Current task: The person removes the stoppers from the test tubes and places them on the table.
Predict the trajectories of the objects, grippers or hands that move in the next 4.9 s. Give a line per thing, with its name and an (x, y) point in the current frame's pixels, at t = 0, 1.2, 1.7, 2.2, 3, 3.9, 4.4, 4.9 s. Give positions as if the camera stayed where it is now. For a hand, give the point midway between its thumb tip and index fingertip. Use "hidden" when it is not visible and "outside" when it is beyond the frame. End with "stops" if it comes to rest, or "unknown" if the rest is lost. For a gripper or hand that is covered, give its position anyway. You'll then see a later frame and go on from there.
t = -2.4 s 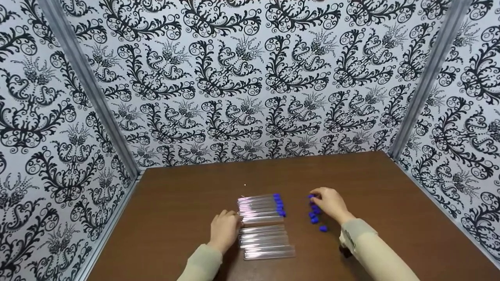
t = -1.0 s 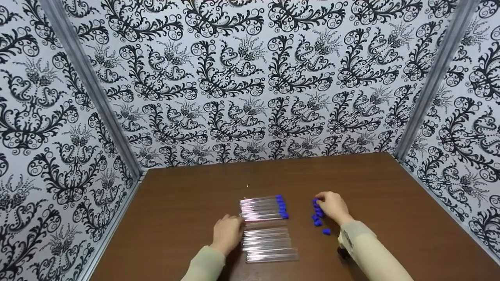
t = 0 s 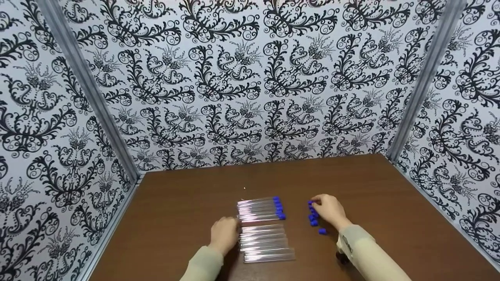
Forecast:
left hand: (239, 230) (242, 226) (244, 225) (245, 226) (244, 219) stops
right hand: (313, 204) (287, 219) (285, 219) (285, 220) (285, 216) stops

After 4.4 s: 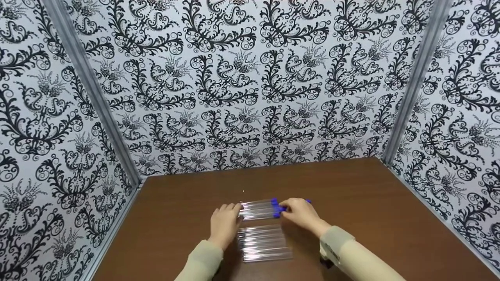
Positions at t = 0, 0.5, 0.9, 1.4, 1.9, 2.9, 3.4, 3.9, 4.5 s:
blue stopper: (281, 209) (283, 211) (282, 212) (283, 213) (283, 211) (283, 210) (284, 210) (283, 209) (292, 204)
right hand: (283, 212) (285, 214) (286, 215) (286, 215) (286, 214) (286, 212) (287, 213) (286, 212) (293, 204)

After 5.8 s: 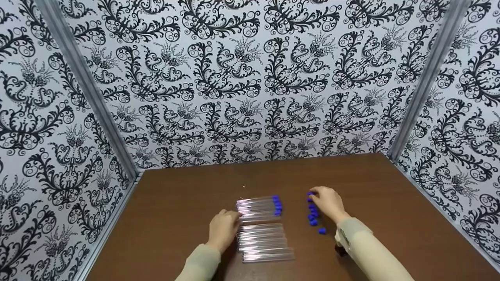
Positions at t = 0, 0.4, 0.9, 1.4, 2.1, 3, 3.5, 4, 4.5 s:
right hand: (311, 195) (312, 196) (311, 197) (311, 197) (313, 200) (316, 203) (305, 206) (288, 214) (283, 217)

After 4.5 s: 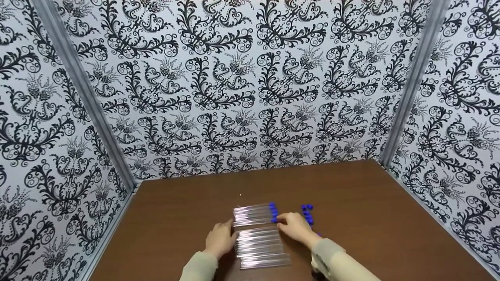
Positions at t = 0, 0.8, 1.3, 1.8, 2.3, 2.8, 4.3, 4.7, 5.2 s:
blue stopper: (275, 220) (275, 221) (277, 219) (278, 215) (279, 211) (281, 213) (281, 218) (282, 217) (284, 214)
right hand: (279, 224) (277, 224) (280, 221) (279, 219) (282, 214) (283, 214) (284, 221) (286, 221) (288, 218)

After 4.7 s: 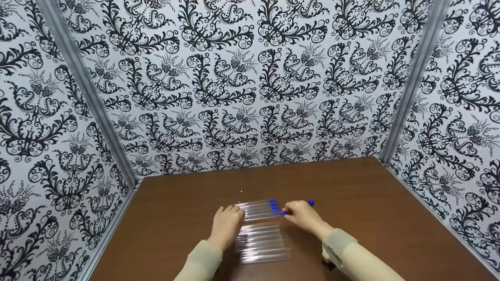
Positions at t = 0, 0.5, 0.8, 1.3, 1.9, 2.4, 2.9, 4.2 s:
blue stopper: (282, 213) (284, 210) (286, 210) (288, 208) (297, 202) (304, 199) (307, 200) (310, 201)
right hand: (286, 216) (288, 214) (290, 213) (289, 210) (298, 205) (306, 200) (308, 202) (311, 207)

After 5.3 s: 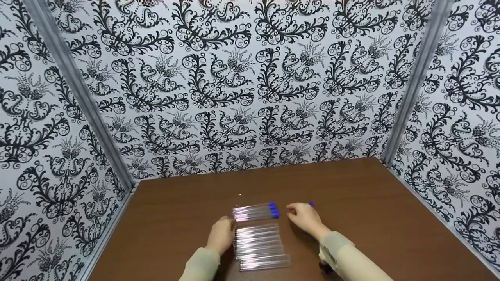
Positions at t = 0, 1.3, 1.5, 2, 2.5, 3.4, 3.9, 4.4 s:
left hand: (237, 229) (239, 226) (239, 226) (239, 222) (238, 215) (239, 219) stops
right hand: (289, 213) (279, 220) (280, 219) (281, 212) (279, 213) (281, 215) (282, 217) (284, 220)

